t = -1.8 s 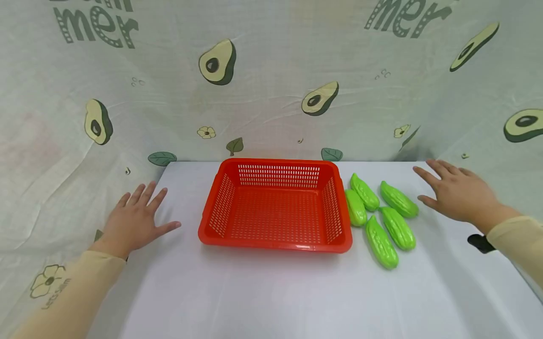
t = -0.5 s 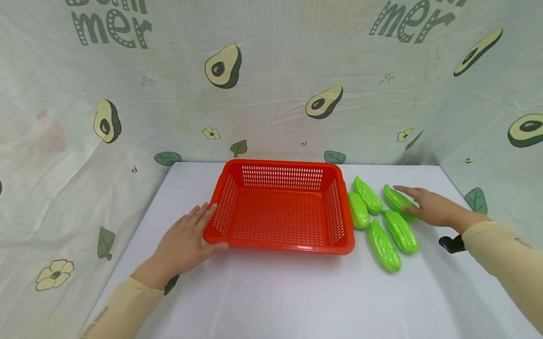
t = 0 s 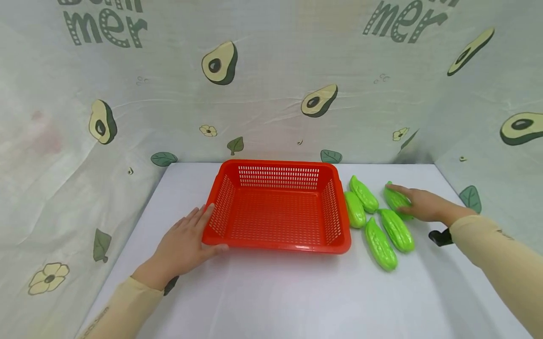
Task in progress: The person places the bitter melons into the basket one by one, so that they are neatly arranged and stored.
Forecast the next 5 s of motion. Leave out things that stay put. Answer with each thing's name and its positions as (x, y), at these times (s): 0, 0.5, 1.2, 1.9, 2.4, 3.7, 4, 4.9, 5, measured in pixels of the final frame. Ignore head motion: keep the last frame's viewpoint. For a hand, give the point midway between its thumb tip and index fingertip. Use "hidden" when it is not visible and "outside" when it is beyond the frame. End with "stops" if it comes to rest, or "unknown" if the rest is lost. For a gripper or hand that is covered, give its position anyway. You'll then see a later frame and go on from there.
green bitter melon: (399, 202) (400, 202) (401, 196) (375, 156) (306, 163) (243, 201) (241, 204) (234, 208) (234, 208)
right hand: (397, 201) (396, 201) (397, 194) (372, 155) (300, 165) (239, 202) (236, 205) (229, 207) (229, 207)

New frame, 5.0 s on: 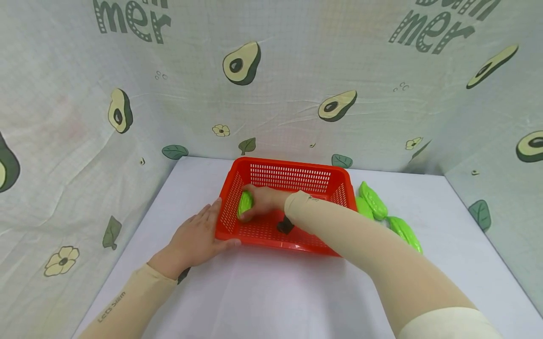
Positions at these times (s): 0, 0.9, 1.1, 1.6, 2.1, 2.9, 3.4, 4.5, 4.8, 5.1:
green bitter melon: (374, 202) (374, 202) (374, 202) (374, 202) (374, 202) (374, 202) (374, 203) (383, 192) (390, 181) (390, 170)
right hand: (240, 204) (242, 204) (249, 202) (284, 171) (364, 162) (377, 190) (373, 200) (380, 191) (386, 181) (387, 170)

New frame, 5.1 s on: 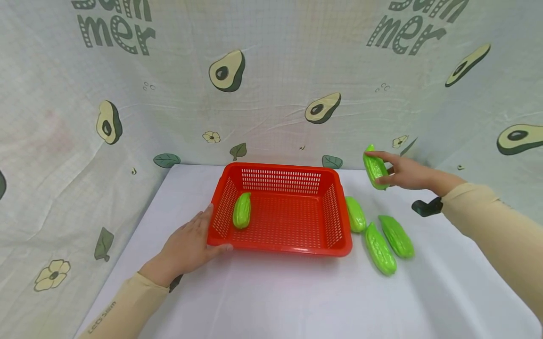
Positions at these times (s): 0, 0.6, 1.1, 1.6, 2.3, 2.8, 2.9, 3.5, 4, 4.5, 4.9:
green bitter melon: (376, 169) (356, 164) (319, 171) (288, 187) (273, 201) (266, 205) (265, 207) (259, 209) stops
right hand: (374, 168) (354, 164) (315, 172) (282, 188) (265, 201) (259, 204) (259, 205) (253, 208) (249, 210) (250, 210) (272, 180)

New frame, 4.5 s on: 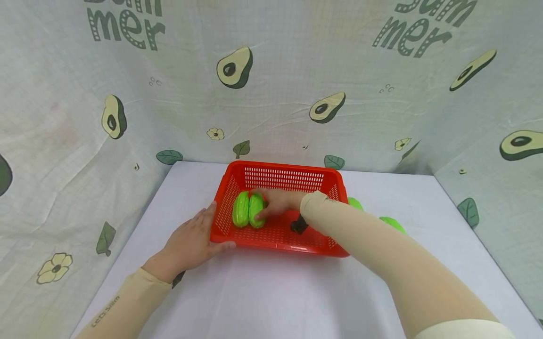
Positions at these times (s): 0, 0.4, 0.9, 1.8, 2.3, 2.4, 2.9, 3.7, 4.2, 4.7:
green bitter melon: (394, 226) (394, 226) (394, 226) (394, 226) (407, 230) (407, 230) (409, 233) (413, 227) (405, 188) (354, 170)
right hand: (253, 207) (276, 177) (354, 164) (395, 218) (395, 233) (396, 234) (396, 238) (403, 230) (399, 189) (349, 170)

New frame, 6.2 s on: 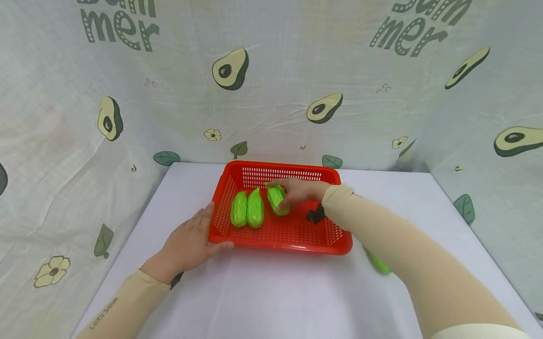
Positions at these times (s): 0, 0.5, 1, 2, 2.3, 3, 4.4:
green bitter melon: (278, 200) (275, 207) (272, 208) stops
green bitter melon: (363, 215) (363, 215) (363, 215) (363, 215) (363, 215) (363, 215) (382, 195)
right hand: (272, 200) (269, 207) (265, 208) (285, 177) (325, 159) (360, 200) (371, 189)

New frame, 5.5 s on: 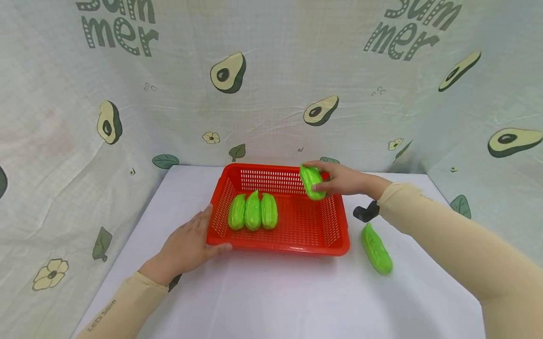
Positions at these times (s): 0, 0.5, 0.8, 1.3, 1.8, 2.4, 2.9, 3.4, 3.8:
green bitter melon: (312, 182) (295, 197) (293, 199) (290, 205) (288, 207) (286, 210) stops
right hand: (310, 179) (291, 194) (288, 197) (284, 204) (283, 207) (279, 211) (279, 211) (286, 196) (323, 182)

